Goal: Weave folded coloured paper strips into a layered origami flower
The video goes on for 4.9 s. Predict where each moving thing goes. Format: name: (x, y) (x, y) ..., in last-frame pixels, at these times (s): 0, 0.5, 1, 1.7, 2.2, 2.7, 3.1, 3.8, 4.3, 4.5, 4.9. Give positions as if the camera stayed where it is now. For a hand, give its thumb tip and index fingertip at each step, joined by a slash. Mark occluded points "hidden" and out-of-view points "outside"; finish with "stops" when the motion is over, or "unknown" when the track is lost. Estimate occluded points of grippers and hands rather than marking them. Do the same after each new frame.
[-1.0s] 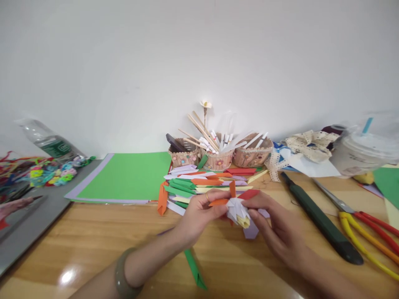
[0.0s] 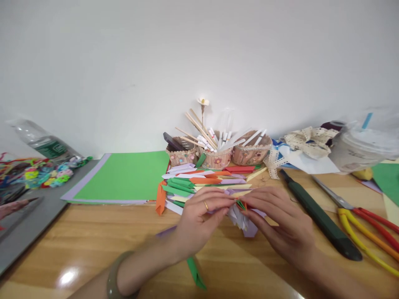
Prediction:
layered multicoloured origami flower: (238, 213) (236, 222) (231, 226) (232, 230) (230, 232) (228, 230) (229, 230) (231, 222) (227, 204) stops
left hand: (228, 209)/(240, 203) (233, 214)/(228, 213) (233, 214)/(221, 211) (233, 216)/(222, 212) (233, 215)/(222, 211) (228, 213)/(222, 209) (227, 212)/(222, 211) (229, 208)/(222, 205) (226, 206)/(227, 199) (224, 202)/(225, 201) (220, 199)/(217, 199)
right hand: (245, 208)/(240, 203) (235, 209)/(235, 208) (231, 210)/(233, 213) (229, 215)/(234, 216) (229, 213)/(232, 218) (231, 209)/(234, 217) (233, 211)/(230, 217) (241, 212)/(235, 214) (232, 203)/(235, 214) (230, 204)/(237, 215) (228, 205)/(239, 218)

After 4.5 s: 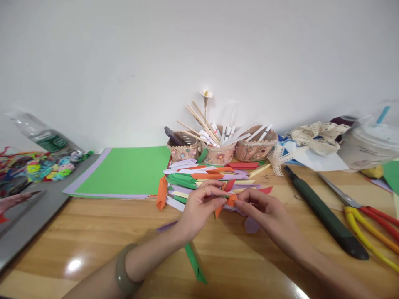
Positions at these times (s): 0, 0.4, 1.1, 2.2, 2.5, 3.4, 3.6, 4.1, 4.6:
layered multicoloured origami flower: (229, 200) (227, 200) (222, 199) (221, 196) (232, 219) (235, 216) stops
left hand: (227, 198)/(229, 197) (223, 195)/(220, 195) (219, 188)/(214, 191) (215, 184)/(214, 184) (229, 197)/(225, 199) (225, 203)/(233, 196) (227, 204)/(236, 199) (227, 206)/(231, 198) (229, 210)/(235, 201)
right hand: (234, 200)/(240, 211) (232, 202)/(242, 215) (231, 203)/(237, 215) (248, 200)/(253, 215) (238, 200)/(232, 195) (240, 204)/(235, 199) (241, 202)/(237, 198) (240, 205)/(236, 200) (239, 207)/(237, 202)

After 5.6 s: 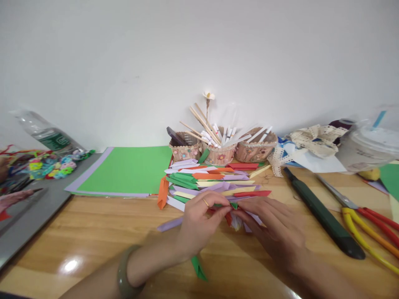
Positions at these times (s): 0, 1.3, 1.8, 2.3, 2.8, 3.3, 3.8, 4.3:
layered multicoloured origami flower: (235, 218) (238, 221) (233, 224) (231, 226) (229, 228) (231, 224) stops
left hand: (228, 206)/(229, 207) (230, 210)/(239, 211) (230, 205)/(232, 202) (238, 211)/(227, 203) (232, 210)/(226, 207) (231, 211)/(225, 206) (227, 212)/(226, 210) (221, 210)/(220, 210)
right hand: (238, 209)/(238, 207) (241, 213)/(238, 210) (236, 211)/(240, 214) (231, 206)/(232, 208) (233, 208)/(232, 214) stops

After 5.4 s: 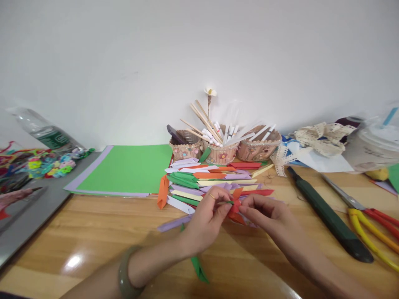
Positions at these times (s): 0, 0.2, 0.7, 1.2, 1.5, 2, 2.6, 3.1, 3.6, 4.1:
layered multicoloured origami flower: (237, 210) (235, 210) (233, 206) (236, 209) (239, 209) (239, 217) (240, 219) (243, 214) (243, 226) (238, 224)
left hand: (228, 202)/(231, 205) (225, 200)/(228, 204) (219, 195)/(220, 199) (221, 197)/(223, 201) (225, 192)/(226, 196) (235, 204)/(235, 199) (229, 205)/(234, 198) (231, 206)/(235, 205) (238, 208)/(232, 205) (242, 210)/(230, 205)
right hand: (238, 205)/(244, 218) (240, 208)/(245, 222) (240, 209)/(247, 222) (247, 214)/(257, 226) (251, 193)/(243, 190) (240, 205)/(235, 197) (244, 206)/(241, 199) (245, 205)/(244, 197) (239, 204)/(241, 212) (236, 209)/(239, 211)

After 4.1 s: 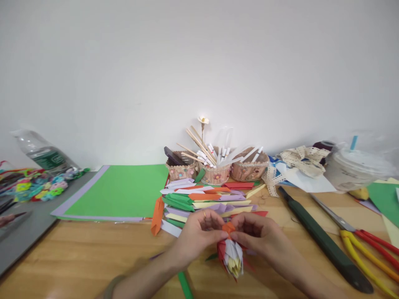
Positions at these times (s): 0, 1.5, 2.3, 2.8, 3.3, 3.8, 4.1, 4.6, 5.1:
layered multicoloured origami flower: (231, 251) (229, 251) (229, 230) (228, 224) (231, 228) (231, 229) (225, 231) (230, 254) (232, 244)
left hand: (234, 235)/(224, 229) (226, 233)/(222, 233) (222, 221)/(224, 221) (221, 223)/(224, 223) (221, 222)/(221, 223) (217, 221)/(217, 222) (209, 220)/(209, 222) (216, 236)/(217, 236) (222, 230)/(226, 226)
right hand: (228, 233)/(232, 236) (232, 229)/(230, 237) (239, 224)/(234, 230) (233, 222)/(241, 238) (238, 220)/(242, 235) (239, 223)/(247, 238) (241, 212)/(239, 222) (226, 230)/(225, 235) (232, 231)/(229, 226)

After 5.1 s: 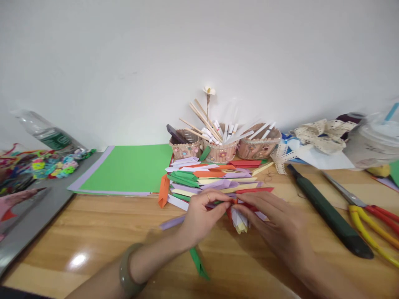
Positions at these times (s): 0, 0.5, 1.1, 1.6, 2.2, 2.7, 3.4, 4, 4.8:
layered multicoloured origami flower: (238, 216) (239, 217) (237, 216) (238, 217) (231, 227) (236, 226) (230, 225) (234, 222) (234, 221)
left hand: (228, 204)/(232, 200) (232, 208)/(230, 204) (227, 208)/(232, 196) (227, 205)/(233, 201) (233, 206)/(228, 198) (236, 209)/(228, 204) (226, 206)/(230, 209) (232, 208)/(227, 206) (225, 199)/(228, 198)
right hand: (239, 205)/(235, 200) (241, 203)/(240, 201) (234, 206)/(230, 199) (235, 206)/(233, 203) (232, 208)/(238, 216) (231, 206)/(234, 210) (236, 209)/(233, 212) (234, 206)/(237, 213) (239, 205)/(234, 207)

